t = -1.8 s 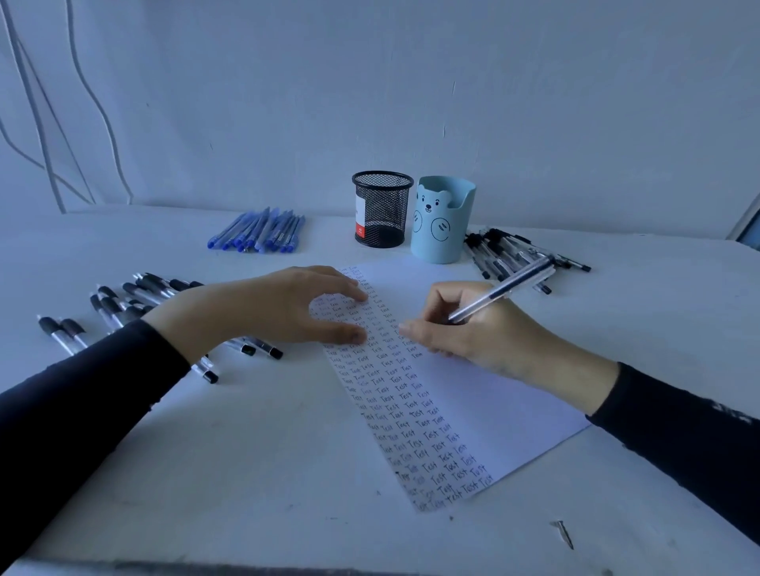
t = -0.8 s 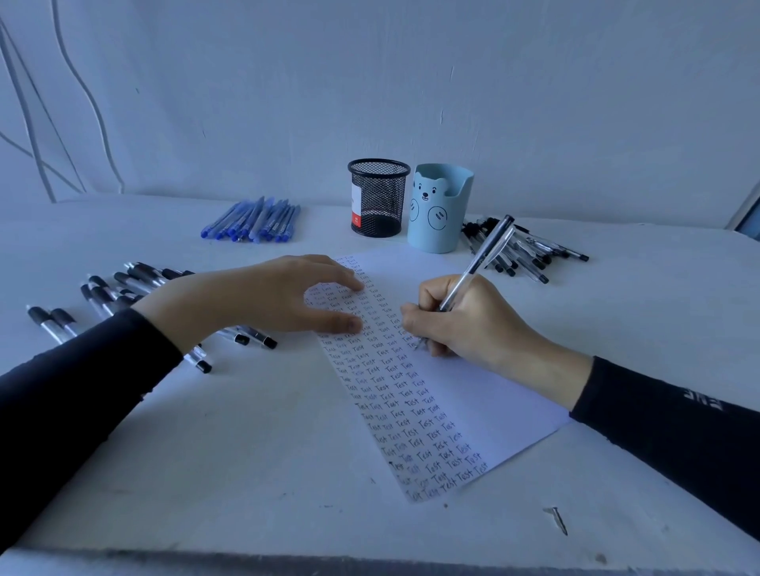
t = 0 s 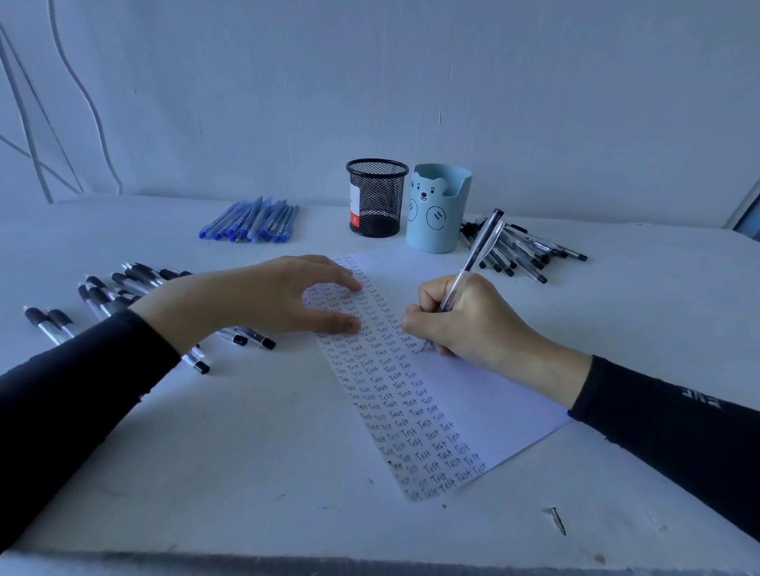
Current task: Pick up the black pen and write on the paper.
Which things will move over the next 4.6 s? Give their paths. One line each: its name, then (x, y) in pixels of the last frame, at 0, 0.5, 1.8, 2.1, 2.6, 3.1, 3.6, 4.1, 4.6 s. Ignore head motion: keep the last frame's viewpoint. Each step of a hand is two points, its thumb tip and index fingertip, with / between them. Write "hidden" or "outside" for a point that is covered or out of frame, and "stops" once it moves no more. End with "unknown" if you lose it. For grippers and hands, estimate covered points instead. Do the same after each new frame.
black pen with clear barrel: (463, 276) (465, 275) (511, 208) (539, 228) (526, 238) (520, 240) (520, 240) (520, 240) hidden
black pen with clear barrel: hidden hidden hidden hidden hidden (230, 298) (238, 289) (361, 297) (380, 272)
left hand: (357, 325)/(367, 289) (357, 324)/(369, 289) (359, 325)/(371, 292) (359, 327)/(371, 291) (357, 325)/(371, 291) (271, 293)/(279, 288) (263, 298)/(275, 293) (379, 306)/(387, 290) (337, 265)/(348, 253)
right hand: (402, 315)/(442, 328) (405, 318)/(441, 330) (508, 208)/(515, 200) (533, 228)/(538, 223) (513, 239)/(500, 232) (437, 285)/(420, 276) (438, 287)/(418, 282) (439, 285)/(421, 280) (420, 268)/(420, 266)

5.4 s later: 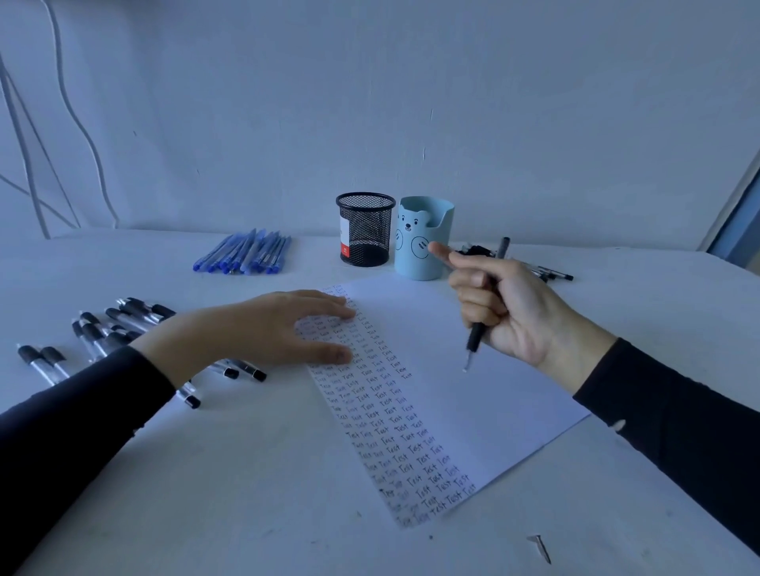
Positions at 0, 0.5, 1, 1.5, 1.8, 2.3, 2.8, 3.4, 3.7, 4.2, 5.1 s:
black pen with clear barrel: (488, 303) (466, 302) (444, 303) (443, 305) (444, 302) (444, 301) (446, 300) (459, 290) (459, 288) (496, 241) (512, 266)
white paper with handwriting: (433, 392) (424, 372) stops
right hand: (451, 247)/(429, 250) (406, 308)/(404, 310) (388, 325)/(416, 346) (387, 333)/(421, 350) (391, 334)/(423, 351) (395, 335)/(425, 351) (398, 334)/(425, 352) (445, 255)/(418, 267) (442, 258)/(415, 263) (486, 220)/(466, 219) (490, 271)/(500, 274)

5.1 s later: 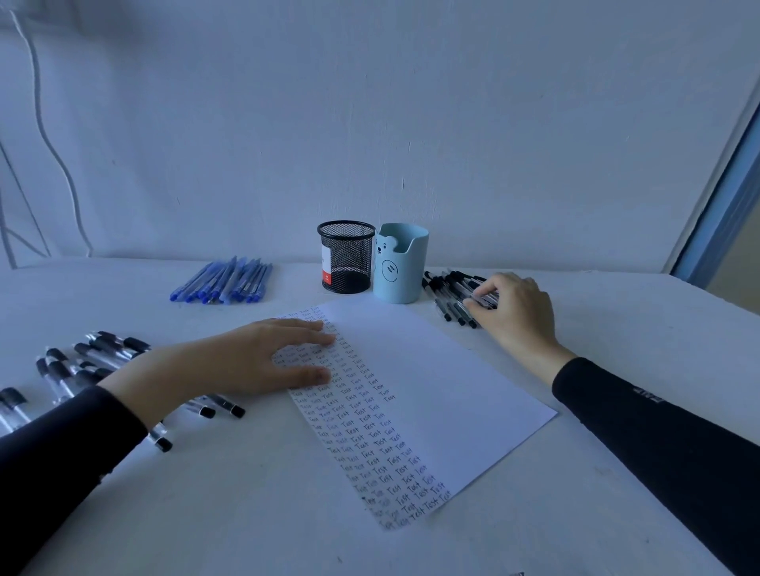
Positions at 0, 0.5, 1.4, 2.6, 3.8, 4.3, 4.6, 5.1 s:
black pen with clear barrel: hidden hidden hidden (184, 324) (340, 333) (460, 333) (443, 318) (455, 335)
bunch of black pens: (102, 382) (102, 382) (132, 377) (127, 362) stops
left hand: (325, 379)/(343, 338) (320, 356)/(334, 329) (177, 356)/(201, 326) (238, 328)/(234, 322) (291, 323)/(303, 314) (256, 338)/(254, 332) (240, 321)/(239, 318) (338, 387)/(350, 340)
right hand: (469, 297)/(479, 300) (396, 336)/(387, 339) (394, 354)/(381, 360) (400, 351)/(386, 357) (378, 342)/(381, 340) (444, 278)/(422, 281) (439, 254)/(401, 270) (439, 255)/(401, 285)

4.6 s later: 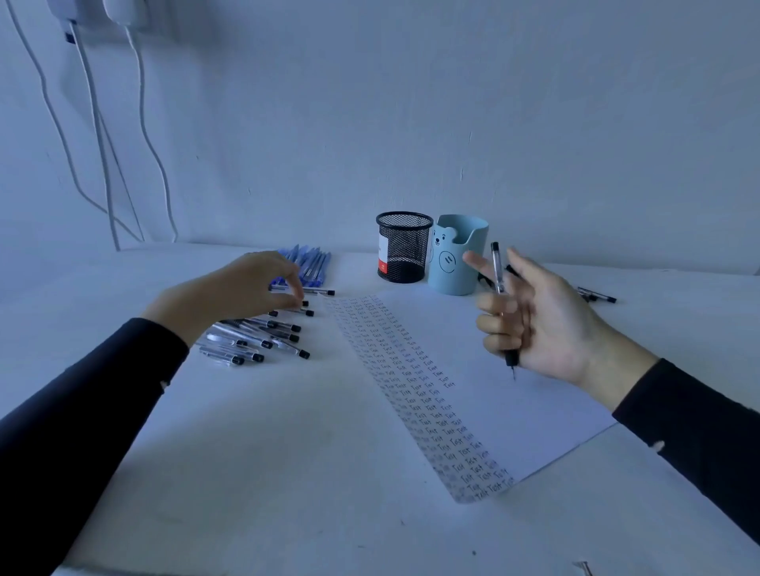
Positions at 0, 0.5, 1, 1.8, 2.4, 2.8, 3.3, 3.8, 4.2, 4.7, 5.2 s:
black pen with clear barrel: (503, 309) (517, 326) (482, 319) (492, 322) (491, 318) (492, 317) (492, 317) (490, 311) (495, 297) (562, 259) (523, 294)
left hand: (305, 303)/(305, 301) (397, 369)/(407, 326) (404, 362)/(407, 328) (400, 367)/(406, 328) (402, 366)/(406, 329) (402, 364)/(407, 327) (399, 367)/(409, 327) (398, 368)/(408, 327) (397, 367)/(406, 327) (397, 342)/(401, 322) (323, 288)/(330, 284)
right hand: (503, 245)/(462, 259) (503, 245)/(462, 274) (447, 314)/(427, 325) (431, 354)/(471, 371) (434, 357)/(472, 369) (437, 356)/(474, 369) (440, 357)/(475, 369) (477, 275)/(445, 298) (488, 270)/(460, 276) (552, 262)/(544, 253) (526, 299)/(528, 309)

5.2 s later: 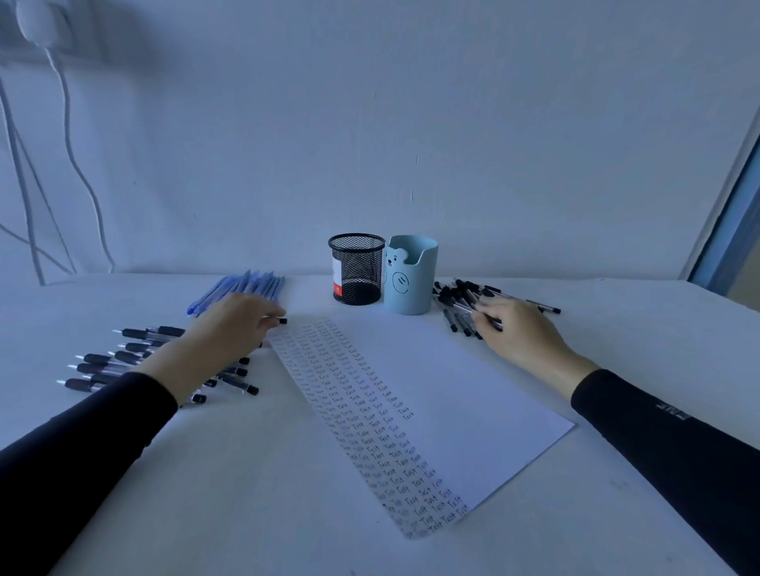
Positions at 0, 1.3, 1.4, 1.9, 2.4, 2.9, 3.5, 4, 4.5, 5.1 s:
black pen with clear barrel: (243, 319) (382, 329) (420, 316) (486, 338) (442, 347) (445, 349) (443, 349) stops
left hand: (274, 315)/(283, 310) (342, 349)/(347, 328) (353, 376)/(356, 342) (347, 398)/(357, 347) (342, 393)/(356, 351) (348, 392)/(356, 349) stops
right hand: (478, 315)/(481, 325) (419, 317)/(414, 317) (451, 279)/(447, 282) (488, 264)/(454, 284) (424, 309)/(387, 344) (385, 371)/(419, 395) (388, 376)/(422, 394) (391, 381)/(426, 396) (393, 378)/(426, 394) (405, 323)/(412, 348)

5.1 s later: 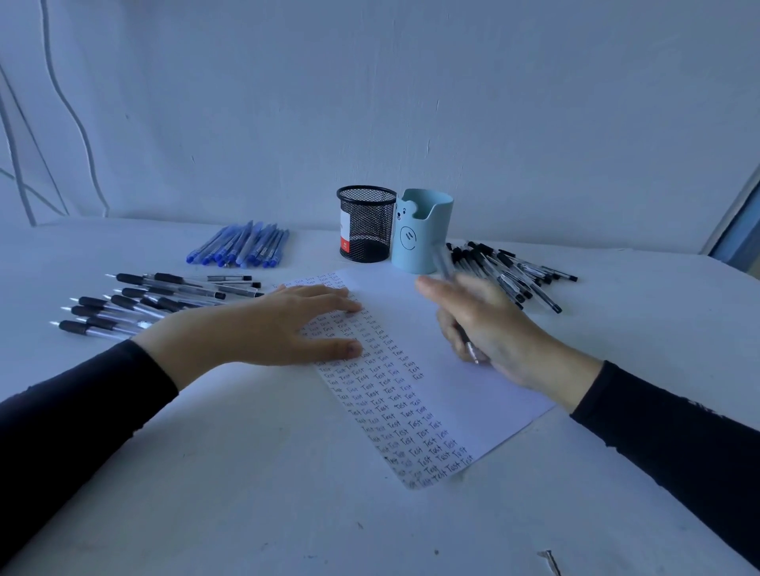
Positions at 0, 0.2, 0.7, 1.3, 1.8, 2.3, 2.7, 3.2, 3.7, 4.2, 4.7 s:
black pen with clear barrel: (457, 305) (471, 289) (484, 251) (516, 268) hidden hidden hidden hidden hidden hidden hidden
black pen with clear barrel: hidden hidden (209, 277) (209, 277) (217, 264) (224, 252) (362, 329) (401, 271) (509, 296) (463, 296) (478, 313)
left hand: (357, 349)/(366, 306) (357, 349)/(365, 306) (358, 349)/(366, 307) (355, 347)/(363, 306) (268, 286)/(276, 279) (255, 248)/(256, 247) (369, 298)/(387, 274) (345, 297)/(341, 287) (353, 340)/(346, 295) (346, 343)/(338, 295) (346, 342)/(347, 298)
right hand: (420, 280)/(425, 306) (457, 254)/(422, 274) (481, 228)/(461, 227) (512, 264)/(503, 251) (431, 297)/(419, 276) (436, 299)/(423, 285) (432, 299)/(418, 292) (443, 251)/(437, 263) (509, 221)/(495, 258) (448, 255)/(402, 294) (383, 330)/(411, 349)

